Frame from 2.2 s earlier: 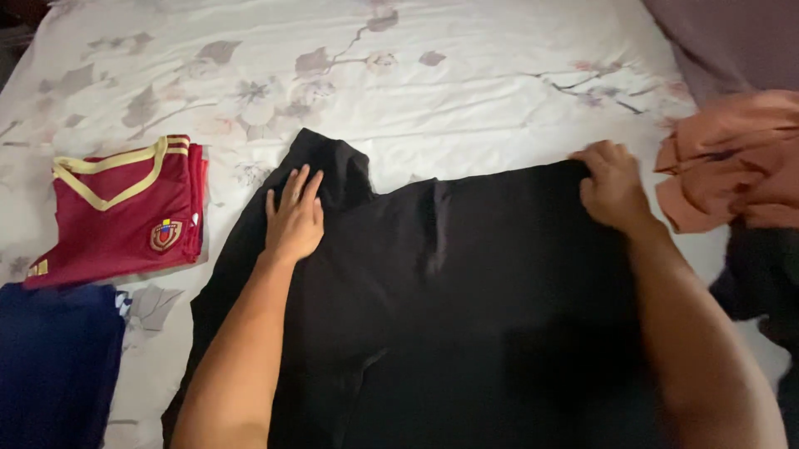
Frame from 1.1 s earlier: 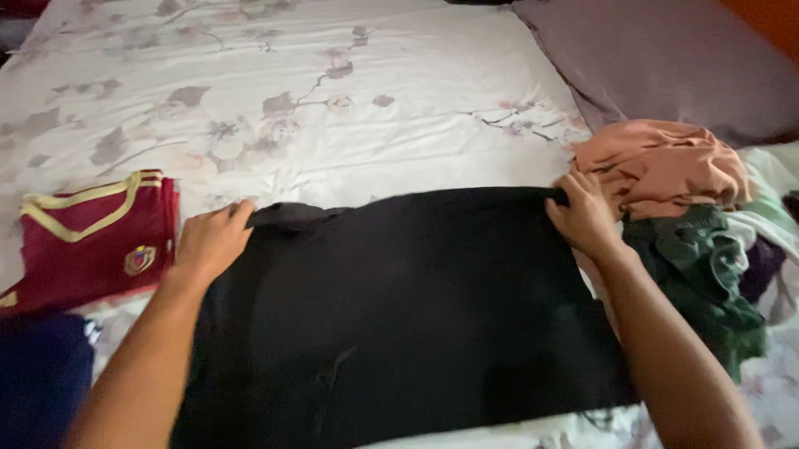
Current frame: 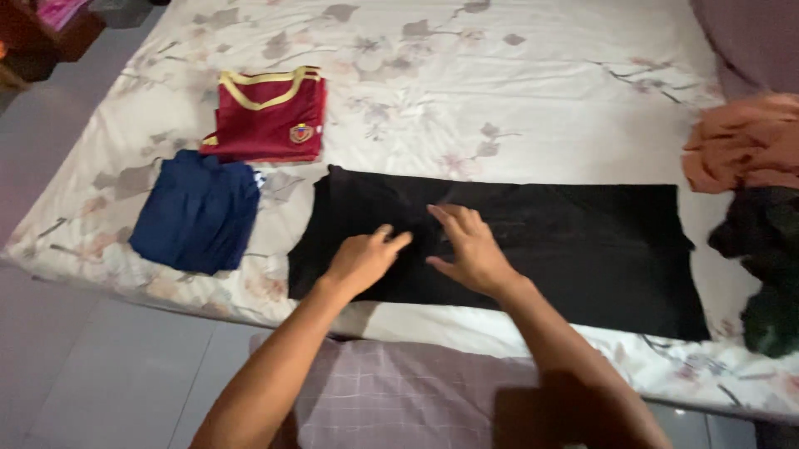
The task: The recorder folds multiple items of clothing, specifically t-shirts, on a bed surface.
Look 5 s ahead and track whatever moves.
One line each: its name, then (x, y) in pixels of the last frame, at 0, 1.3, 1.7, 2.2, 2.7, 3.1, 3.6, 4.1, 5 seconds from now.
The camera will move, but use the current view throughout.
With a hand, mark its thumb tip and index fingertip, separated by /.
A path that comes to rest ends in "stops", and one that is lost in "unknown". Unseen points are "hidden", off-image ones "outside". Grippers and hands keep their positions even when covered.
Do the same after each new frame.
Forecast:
black t-shirt: (499, 247) (475, 234) (494, 244) (494, 244) (494, 244) (494, 244) (496, 255) (490, 248) (430, 241)
left hand: (392, 253)/(405, 236) (356, 186)/(342, 186) (422, 218)/(419, 192) (431, 228)/(430, 208) (411, 269)/(417, 231) (343, 281)/(348, 250) (414, 257)/(427, 257) (514, 281)/(529, 282) (514, 225)/(518, 206)
right hand: (431, 260)/(430, 208) (414, 183)/(426, 179) (537, 214)/(571, 190) (618, 232)/(647, 203) (595, 282)/(610, 238) (665, 290)/(693, 263) (683, 247)/(693, 269) (670, 246)/(686, 242) (526, 234)/(530, 197)

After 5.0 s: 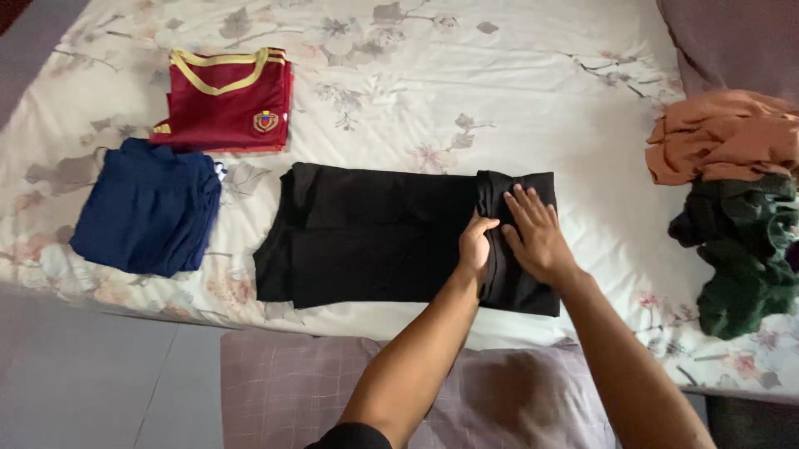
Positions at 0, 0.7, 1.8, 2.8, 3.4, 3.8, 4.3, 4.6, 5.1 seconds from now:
black t-shirt: (409, 239) (399, 239) (391, 237) (346, 222) (352, 226) (356, 232) (348, 237) (369, 249) (348, 284)
left hand: (492, 221)/(496, 201) (447, 236)/(428, 205) (448, 180)/(449, 162) (303, 211)/(310, 197) (352, 196)/(352, 165) (325, 237)/(315, 205) (342, 234)/(313, 208) (325, 210)/(353, 192) (295, 245)/(325, 232)
right hand: (506, 231)/(510, 194) (440, 244)/(440, 204) (481, 200)/(486, 188) (345, 251)/(344, 202) (356, 254)/(360, 212) (387, 221)/(409, 188) (387, 208)/(382, 199) (354, 263)/(362, 244) (450, 276)/(451, 267)

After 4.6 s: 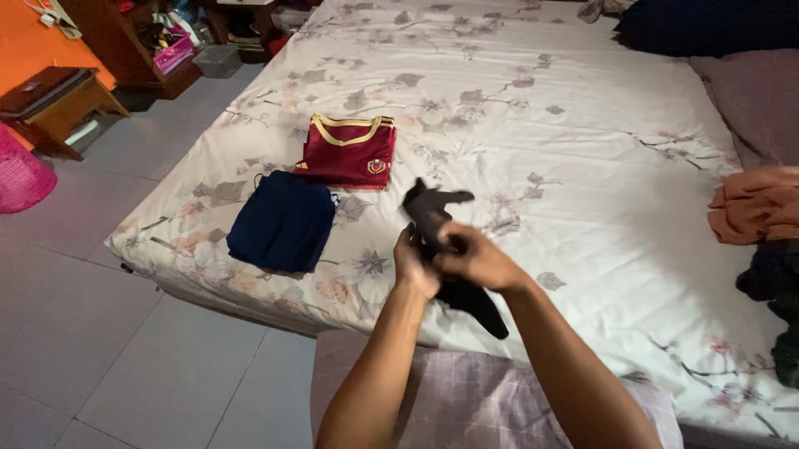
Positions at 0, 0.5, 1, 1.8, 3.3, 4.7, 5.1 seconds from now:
black t-shirt: (447, 256) (418, 293) (436, 262) (444, 261) (446, 133) stops
peach t-shirt: (757, 203) (757, 203) (757, 203) (757, 203) outside (553, 253) (477, 316)
left hand: (408, 227)/(432, 216) (378, 255)/(403, 249) (358, 253)/(384, 251) (403, 242)/(402, 222) (438, 226)/(450, 219) (489, 309)/(494, 299) (347, 287)/(347, 278)
right hand: (440, 259)/(448, 245) (514, 284)/(514, 278) (495, 256)/(491, 245) (487, 260)/(492, 237) (681, 231)/(697, 226) (536, 280)/(553, 269) (524, 428)/(491, 412)

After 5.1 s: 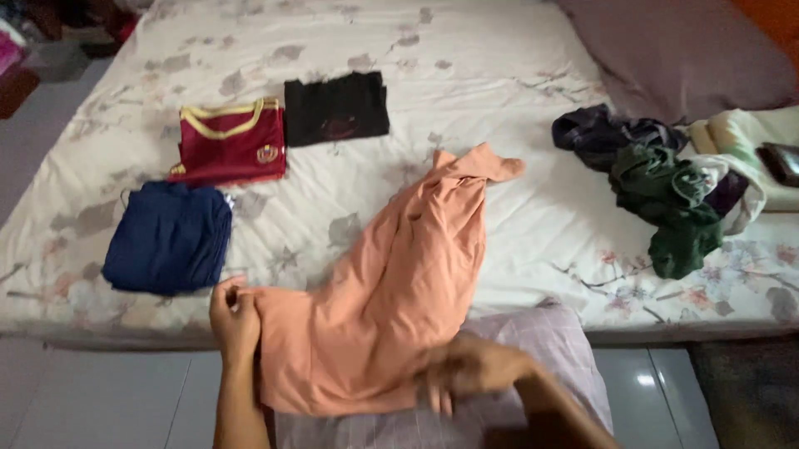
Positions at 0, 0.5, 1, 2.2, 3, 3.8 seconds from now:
peach t-shirt: (393, 287) (395, 271) (386, 257) (391, 256) (378, 273) outside
left hand: (250, 292)/(248, 282) (392, 305)/(396, 296) (355, 366)/(360, 339) (362, 281)/(377, 270) (362, 355)/(362, 335) outside
right hand: (443, 386)/(412, 379) (464, 249)/(475, 232) (508, 259)/(500, 236) (418, 285)/(417, 285) (330, 246)/(310, 238) outside

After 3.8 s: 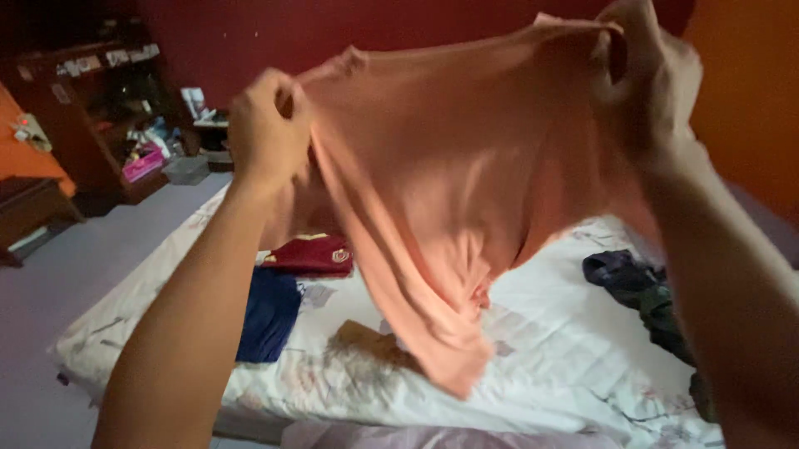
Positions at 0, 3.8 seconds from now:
peach t-shirt: (449, 175) (486, 331)
right hand: (613, 37)/(613, 21) (379, 255)/(380, 235)

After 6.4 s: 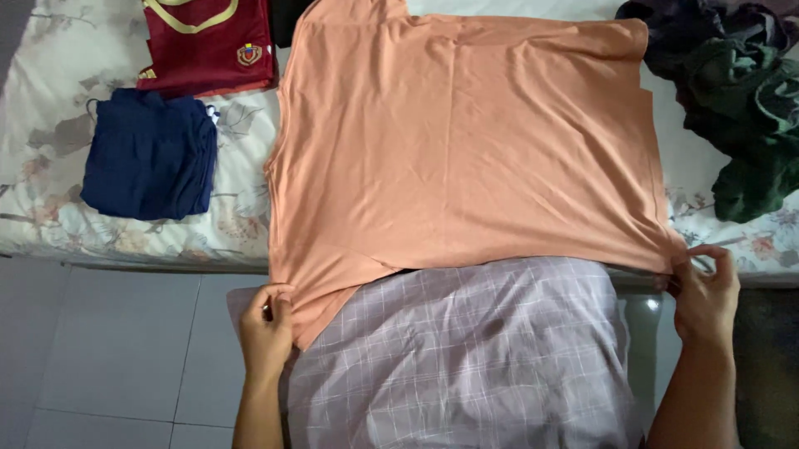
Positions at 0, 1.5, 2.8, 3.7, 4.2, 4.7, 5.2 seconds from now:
peach t-shirt: (462, 147) (454, 105) (451, 132) (462, 125) (450, 126) (430, 110) (408, 96)
left hand: (285, 294)/(290, 289) (339, 194)/(354, 165) (316, 183)/(321, 140) (335, 189)/(352, 155) (307, 147)/(293, 119) (300, 104)/(299, 109) (275, 97)/(280, 107)
right hand: (679, 260)/(693, 254) (621, 193)/(595, 150) (605, 182)/(593, 148) (590, 191)/(603, 155) (515, 145)/(518, 129) (340, 112)/(343, 105) (343, 89)/(345, 89)

